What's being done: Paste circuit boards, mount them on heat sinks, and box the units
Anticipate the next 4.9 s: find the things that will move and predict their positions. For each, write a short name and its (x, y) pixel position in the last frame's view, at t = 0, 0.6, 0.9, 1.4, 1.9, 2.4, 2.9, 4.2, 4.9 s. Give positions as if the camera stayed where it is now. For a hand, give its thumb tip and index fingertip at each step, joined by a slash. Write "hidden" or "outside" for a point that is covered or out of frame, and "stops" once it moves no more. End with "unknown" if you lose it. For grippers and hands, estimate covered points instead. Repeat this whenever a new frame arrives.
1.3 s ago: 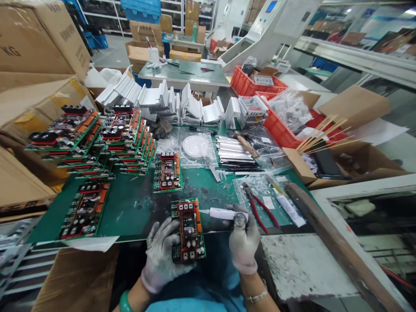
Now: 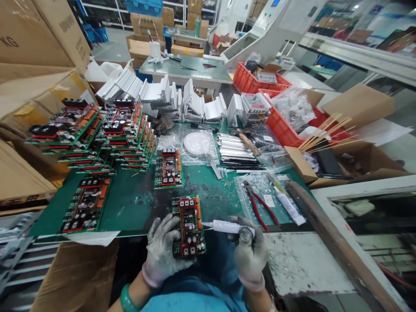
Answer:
white paste tube: (228, 227) (226, 235) (242, 226) (237, 216) (233, 207) (229, 211) (217, 206) hidden (181, 230)
green and red circuit board: (188, 225) (188, 226) (188, 226) (170, 181) (165, 166) stops
green and red circuit board: (86, 205) (86, 205) (86, 205) (86, 205) (88, 208) (180, 238) (195, 231) (195, 230) (197, 227)
left hand: (195, 254)/(180, 237) (194, 254)/(180, 237) (192, 253)/(188, 240) (168, 207)/(164, 199) (89, 223)/(70, 212) (183, 278)/(184, 260) (198, 258)/(189, 232) (200, 259)/(189, 230) (190, 250)/(188, 229)
right hand: (243, 227)/(235, 220) (240, 241)/(235, 231) (259, 227)/(253, 217) unknown

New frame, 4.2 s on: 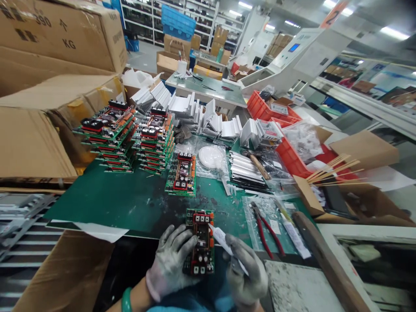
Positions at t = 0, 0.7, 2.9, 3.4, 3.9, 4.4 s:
white paste tube: hidden (196, 238) (247, 289) (241, 223) (238, 224) (238, 227)
left hand: (203, 273)/(197, 240) (196, 262)/(196, 239) (202, 273)/(198, 240) (203, 270)/(193, 248) stops

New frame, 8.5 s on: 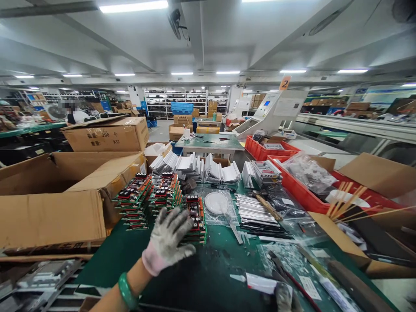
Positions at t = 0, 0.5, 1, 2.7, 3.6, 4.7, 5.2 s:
white paste tube: hidden hidden (271, 294) hidden (232, 301) outside outside
green and red circuit board: (164, 185) (164, 197) (214, 299) (216, 304) stops
left hand: (192, 242)/(192, 218) (164, 208)/(159, 197) outside outside/(216, 303) outside/(215, 302) outside/(216, 301) outside/(216, 301)

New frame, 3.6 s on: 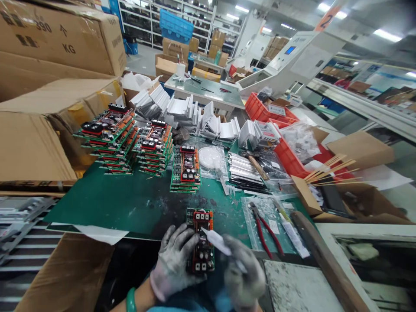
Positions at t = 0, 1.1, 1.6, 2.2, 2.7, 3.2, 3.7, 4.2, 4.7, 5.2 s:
white paste tube: (220, 243) (229, 289) (243, 270) (258, 251) (239, 218) (237, 222) (239, 225) (239, 232) (240, 241) (241, 245)
left hand: (205, 270)/(198, 238) (206, 272)/(199, 237) (204, 267)/(199, 237) (207, 275)/(196, 241) (205, 263)/(194, 246) stops
right hand: (232, 259)/(222, 248) outside/(235, 295) unknown

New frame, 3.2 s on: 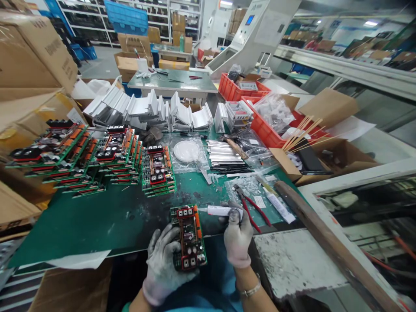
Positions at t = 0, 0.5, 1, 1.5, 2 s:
white paste tube: (221, 211) (223, 213) (224, 220) (226, 229) (227, 233)
right hand: (233, 208)/(227, 203) (235, 210)/(229, 206) (235, 216)/(229, 211) (237, 227)/(230, 221) (240, 232)/(232, 225)

